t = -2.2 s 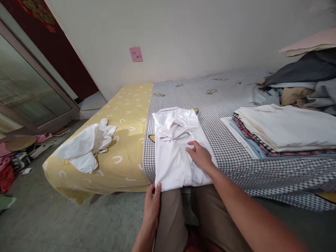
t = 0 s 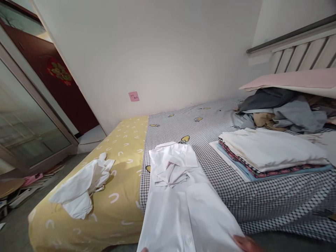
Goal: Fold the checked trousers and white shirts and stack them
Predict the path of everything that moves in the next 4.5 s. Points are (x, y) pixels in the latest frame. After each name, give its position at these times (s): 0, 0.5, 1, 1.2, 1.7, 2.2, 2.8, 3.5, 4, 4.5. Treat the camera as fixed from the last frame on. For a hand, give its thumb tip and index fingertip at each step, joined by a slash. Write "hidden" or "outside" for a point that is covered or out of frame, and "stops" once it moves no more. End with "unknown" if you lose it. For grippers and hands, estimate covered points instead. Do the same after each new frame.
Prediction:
white collared button shirt: hidden hidden (180, 184) (174, 170) stops

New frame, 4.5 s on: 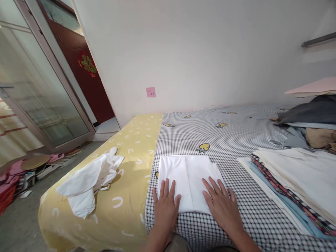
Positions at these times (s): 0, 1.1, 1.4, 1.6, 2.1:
left hand: (176, 195)/(174, 181) (169, 170)/(166, 162) (163, 184)/(161, 174) (157, 186)/(156, 179) (152, 185)/(151, 180)
right hand: (205, 192)/(203, 180) (206, 192)/(204, 181) (208, 194)/(205, 182) (213, 211)/(209, 194) (197, 212)/(183, 195)

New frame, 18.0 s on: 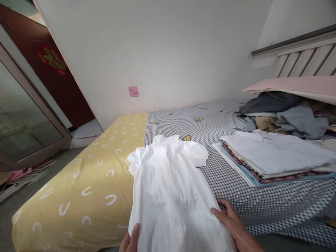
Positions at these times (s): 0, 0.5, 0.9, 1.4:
white puff-sleeved blouse: (171, 193) (174, 198) (174, 188) (172, 181)
right hand: (212, 205)/(214, 203) (231, 219)/(224, 213) (239, 209)/(237, 210) (207, 158)/(211, 161)

